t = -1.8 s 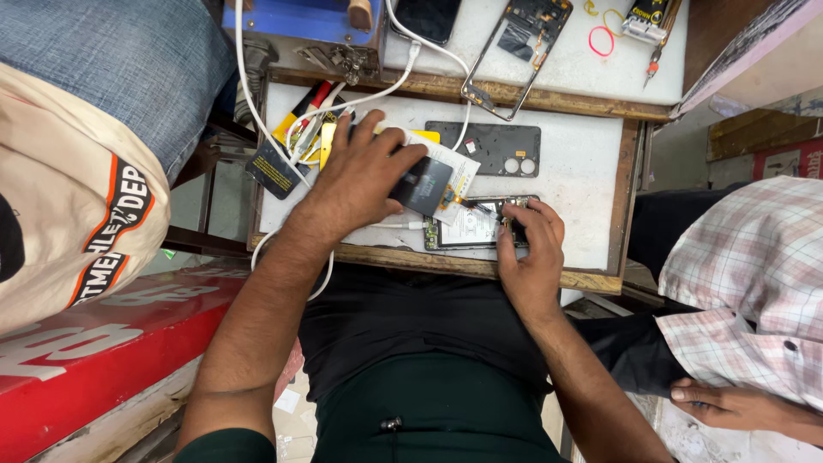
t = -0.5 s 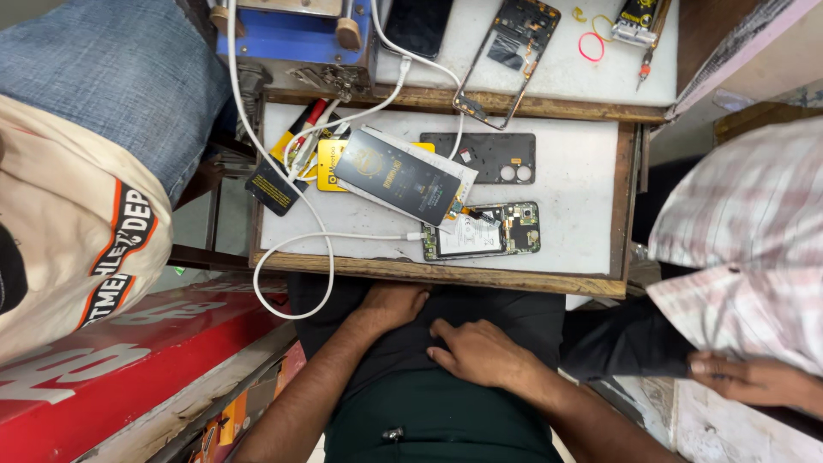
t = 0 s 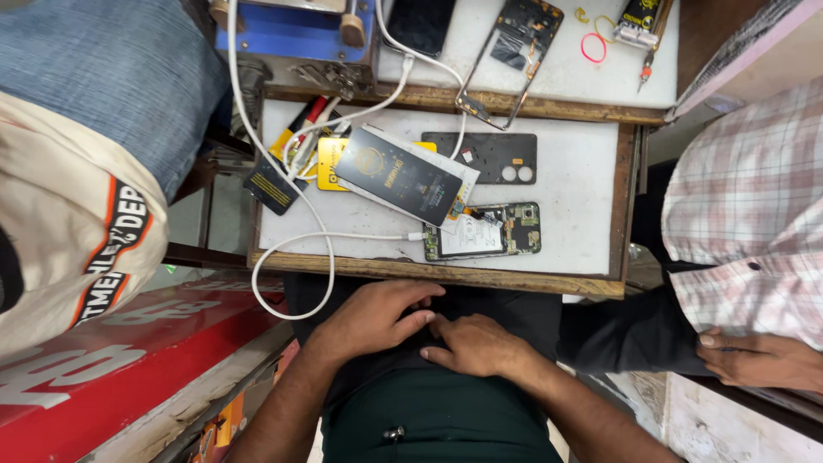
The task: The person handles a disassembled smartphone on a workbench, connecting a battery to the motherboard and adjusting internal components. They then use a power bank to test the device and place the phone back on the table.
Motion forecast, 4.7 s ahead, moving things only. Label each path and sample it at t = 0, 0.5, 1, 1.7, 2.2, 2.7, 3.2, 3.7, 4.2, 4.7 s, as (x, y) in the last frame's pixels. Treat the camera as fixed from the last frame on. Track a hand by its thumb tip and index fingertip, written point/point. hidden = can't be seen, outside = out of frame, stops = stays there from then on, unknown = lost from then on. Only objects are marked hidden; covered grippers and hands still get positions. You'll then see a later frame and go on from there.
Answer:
left hand: (425, 320)/(437, 292) (406, 251)/(406, 234) (414, 244)/(414, 228) (412, 244)/(410, 229) (410, 245)/(409, 228) (412, 244)/(411, 229) (419, 243)/(418, 228) (411, 243)/(411, 227) stops
right hand: (425, 356)/(438, 332) (469, 327)/(468, 323) (559, 229)/(548, 230) (571, 187)/(534, 166) (562, 185)/(527, 169) (561, 185)/(528, 170) (557, 183)/(529, 172) (553, 195)/(529, 181) (575, 197)/(567, 190) (551, 199)/(547, 191)

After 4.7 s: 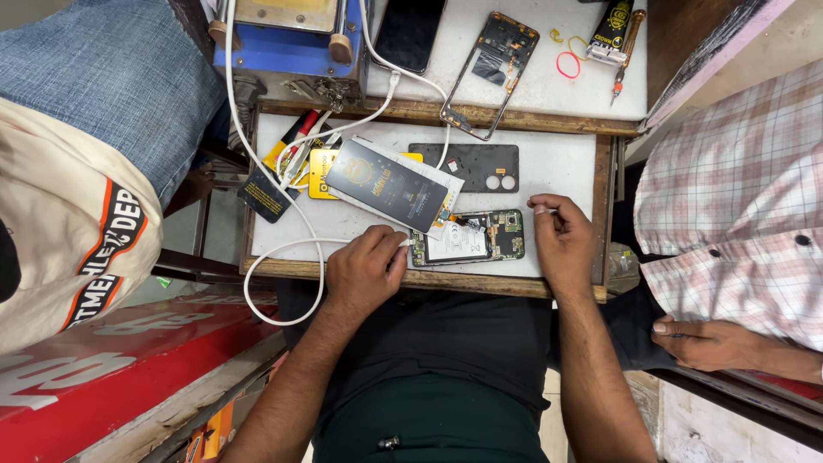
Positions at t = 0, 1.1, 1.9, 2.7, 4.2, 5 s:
right hand: (539, 210)/(534, 203) (540, 231)/(541, 227) (602, 219)/(609, 207) (588, 236)/(583, 212) (561, 231)/(564, 225) (650, 262)/(650, 260)

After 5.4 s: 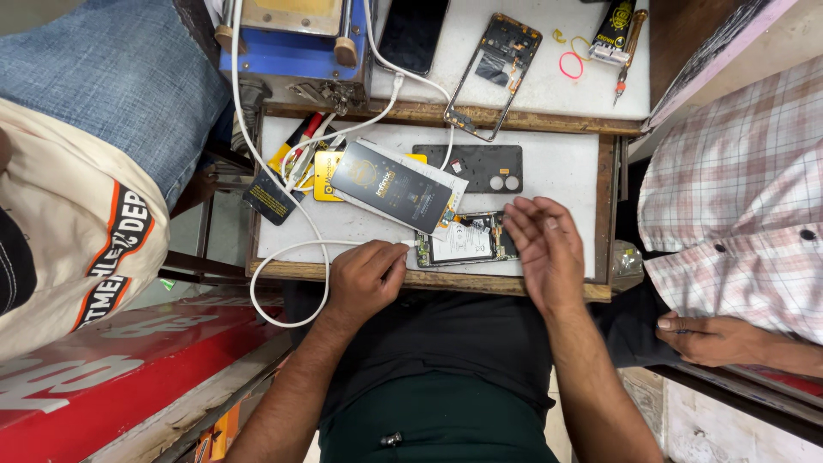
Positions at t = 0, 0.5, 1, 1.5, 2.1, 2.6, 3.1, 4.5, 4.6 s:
left hand: (400, 255)/(403, 248) (405, 253)/(407, 244) (405, 253)/(406, 242) (404, 252)/(405, 240) (405, 236)/(393, 207) (438, 259)/(434, 215) (413, 238)/(400, 212) (426, 239)/(405, 197) (423, 239)/(403, 201)
right hand: (547, 219)/(534, 203) (520, 225)/(512, 209) (521, 229)/(513, 214) (520, 231)/(514, 215) (523, 233)/(518, 217) stops

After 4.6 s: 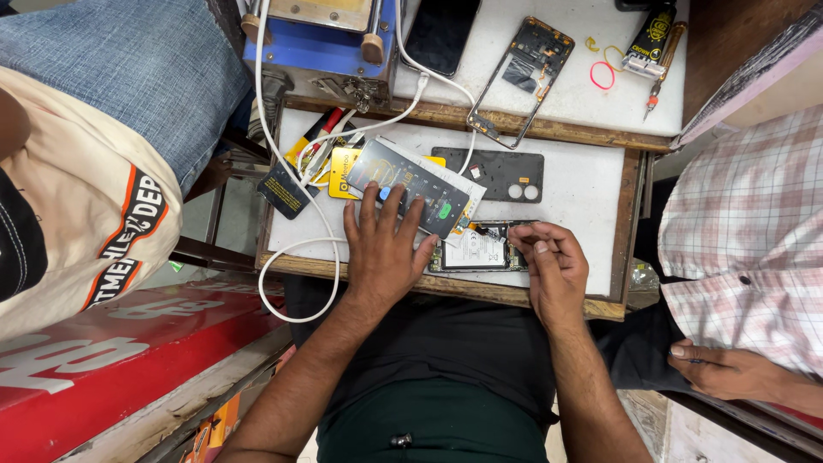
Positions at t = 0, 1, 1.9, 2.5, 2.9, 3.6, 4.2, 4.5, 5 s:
left hand: (435, 242)/(417, 202) (453, 241)/(436, 193) (453, 243)/(439, 195) (435, 242)/(422, 208) (449, 252)/(440, 210) (414, 247)/(410, 234) (418, 256)/(419, 242) (413, 249)/(412, 235) (416, 250)/(417, 237)

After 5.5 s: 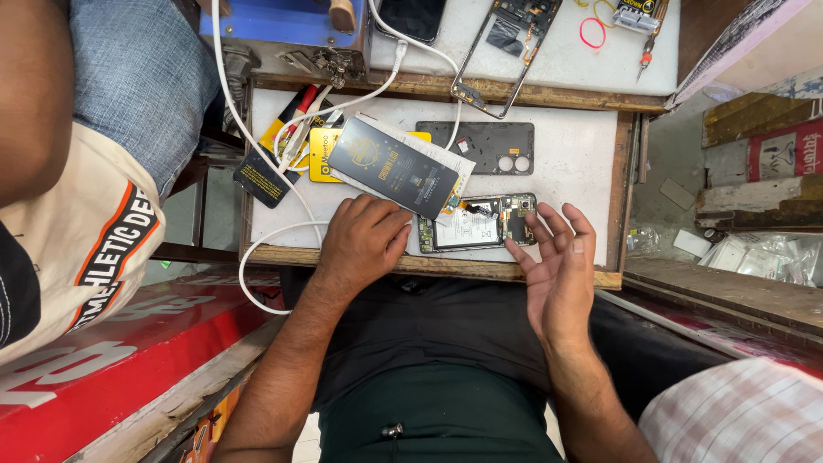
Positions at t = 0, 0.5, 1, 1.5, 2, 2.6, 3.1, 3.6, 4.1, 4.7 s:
replacement phone screen with dark printed film: (393, 167) (393, 167) (393, 167) (393, 167) (393, 167) (380, 172) stops
left hand: (406, 230)/(406, 215) (411, 231)/(410, 217) (416, 230)/(415, 218) (406, 228)/(404, 215) (468, 229)/(495, 216) (465, 216)/(472, 207) (494, 220)/(498, 208) (495, 222)/(492, 221) (497, 234)/(492, 227) (487, 219)/(490, 206)
right hand: (578, 242)/(566, 208) (519, 223)/(518, 214) (514, 219)/(518, 213) (512, 216)/(515, 212) (535, 223)/(532, 214) (509, 224)/(509, 211) (508, 223)/(508, 220) (506, 231)/(507, 222) (508, 230)/(510, 226) (522, 217)/(518, 209)

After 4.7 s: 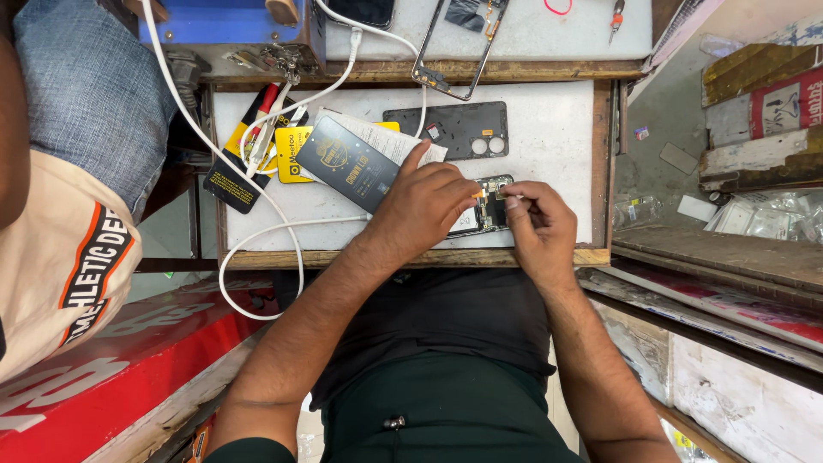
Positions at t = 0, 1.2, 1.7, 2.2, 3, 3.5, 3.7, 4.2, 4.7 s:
replacement phone screen with dark printed film: (354, 168) (355, 170) (355, 171) (358, 171) (365, 172) (370, 163) stops
white charging cable: (289, 225) (289, 225) (289, 225) (289, 225) (289, 225) (289, 219) (292, 221) (294, 221) (305, 241)
left hand: (474, 205)/(475, 191) (461, 212)/(473, 198) (468, 214)/(467, 206) (468, 214)/(467, 209) (373, 224)/(383, 168) (356, 219)/(350, 198) (370, 218)/(367, 199) (370, 223)/(368, 209) (391, 239)/(387, 223)
right hand: (510, 200)/(505, 191) (511, 198)/(506, 188) (512, 197)/(506, 188) (513, 199)/(508, 189) (489, 221)/(485, 197) (492, 221)/(489, 202) (499, 223)/(495, 205) stops

